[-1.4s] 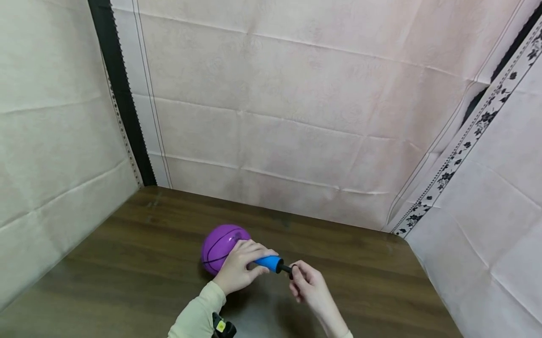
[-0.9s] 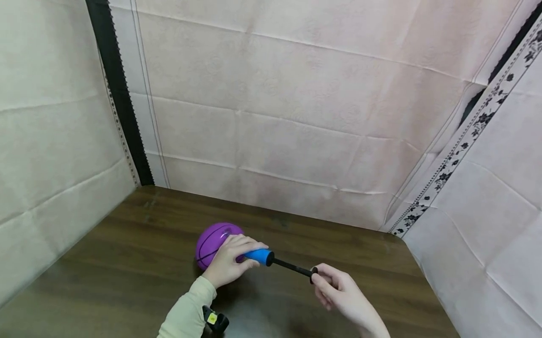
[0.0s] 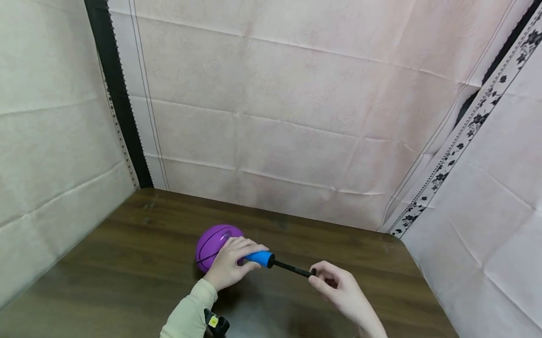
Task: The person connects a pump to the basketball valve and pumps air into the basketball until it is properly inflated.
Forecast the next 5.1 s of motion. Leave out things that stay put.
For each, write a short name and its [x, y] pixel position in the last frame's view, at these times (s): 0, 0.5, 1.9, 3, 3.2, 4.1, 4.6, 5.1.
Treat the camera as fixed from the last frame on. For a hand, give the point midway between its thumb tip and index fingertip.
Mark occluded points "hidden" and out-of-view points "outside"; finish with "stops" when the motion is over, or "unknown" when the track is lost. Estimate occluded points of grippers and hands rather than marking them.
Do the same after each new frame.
small purple basketball: [220, 250] [226, 250] [223, 250] [228, 251] [229, 251] [233, 250] stops
blue hand pump with black handle: [263, 258] [268, 264] [263, 256] [271, 266] [272, 264] [274, 264] stops
left hand: [264, 258] [274, 265] [264, 257] [275, 265] [277, 265] [250, 250] stops
right hand: [305, 276] [285, 273] [309, 277] [291, 276] [288, 271] [278, 271] stops

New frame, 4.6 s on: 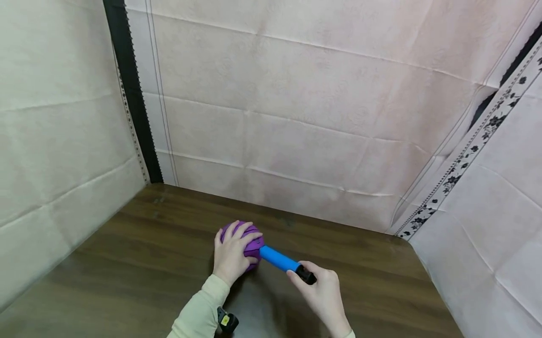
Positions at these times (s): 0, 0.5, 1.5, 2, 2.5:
blue hand pump with black handle: [285, 262] [284, 263] [283, 266] [330, 254] [315, 272]
left hand: [258, 247] [258, 246] [257, 246] [248, 236] [246, 236]
right hand: [289, 270] [289, 272] [287, 276] [341, 260] [321, 277]

